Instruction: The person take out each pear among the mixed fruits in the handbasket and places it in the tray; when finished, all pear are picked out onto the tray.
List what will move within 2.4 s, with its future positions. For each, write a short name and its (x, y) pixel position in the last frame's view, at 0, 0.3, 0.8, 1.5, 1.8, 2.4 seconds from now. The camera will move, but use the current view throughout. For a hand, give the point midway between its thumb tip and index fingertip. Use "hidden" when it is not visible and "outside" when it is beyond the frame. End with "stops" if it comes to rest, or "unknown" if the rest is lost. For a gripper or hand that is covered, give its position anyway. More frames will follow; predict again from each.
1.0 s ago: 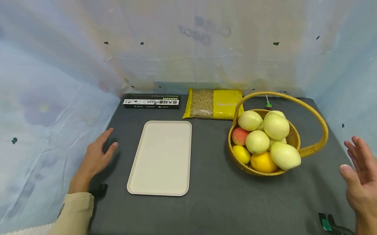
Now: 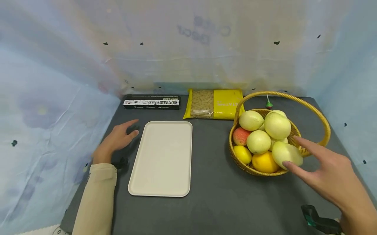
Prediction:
pale yellow-green pear: (287, 155) (284, 153) (282, 153) (284, 156) (263, 142) (203, 120)
left hand: (135, 126) (140, 127) (143, 128) stops
right hand: (287, 153) (279, 156) (278, 155) (275, 154) (257, 142) (199, 118)

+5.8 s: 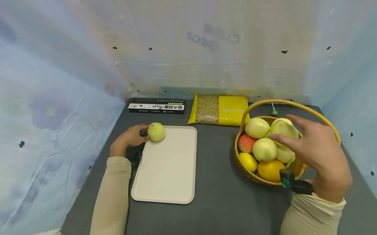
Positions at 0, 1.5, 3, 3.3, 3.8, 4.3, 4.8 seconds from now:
pale yellow-green pear: (284, 132) (253, 131) (174, 132) stops
right hand: (277, 126) (247, 131) (169, 131) (170, 131) (191, 150) (254, 158) (259, 157)

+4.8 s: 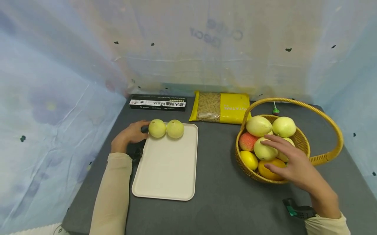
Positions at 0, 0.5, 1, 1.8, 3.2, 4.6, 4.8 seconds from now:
pale yellow-green pear: (266, 149) (260, 153) (262, 151) (247, 145) (160, 143) (154, 146) (154, 146)
right hand: (261, 155) (260, 152) (259, 153) (245, 147) (156, 143) (195, 159) (227, 156)

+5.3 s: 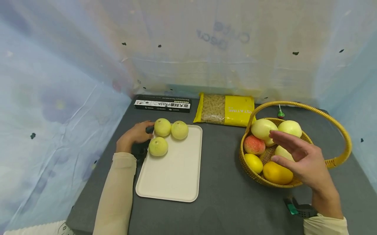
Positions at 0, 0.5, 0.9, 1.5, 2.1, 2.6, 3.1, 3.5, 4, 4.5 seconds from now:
pale yellow-green pear: (264, 129) (264, 129) (264, 129) (264, 130) (271, 132) (269, 137) (242, 135) (215, 135) (190, 137) (180, 146)
right hand: (273, 148) (272, 125) (263, 126) (261, 128) (270, 131) (269, 138) (241, 135) (212, 134) (186, 135) (176, 145)

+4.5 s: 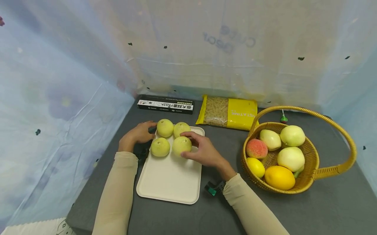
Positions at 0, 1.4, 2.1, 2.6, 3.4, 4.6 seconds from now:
pale yellow-green pear: (293, 136) (293, 136) (293, 136) (292, 137) (289, 136) (271, 147)
right hand: (178, 145) (209, 147) (274, 133) (282, 132) (283, 134) (268, 138)

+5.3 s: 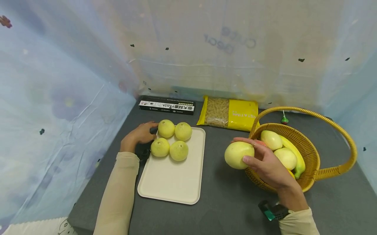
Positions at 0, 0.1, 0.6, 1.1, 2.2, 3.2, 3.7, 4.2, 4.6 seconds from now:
pale yellow-green pear: (239, 155) (236, 157) (222, 162) (210, 161) (162, 169) (153, 167) stops
right hand: (236, 148) (233, 149) (219, 156) (203, 159) (155, 170) (149, 168) (165, 177) (223, 164) (258, 157)

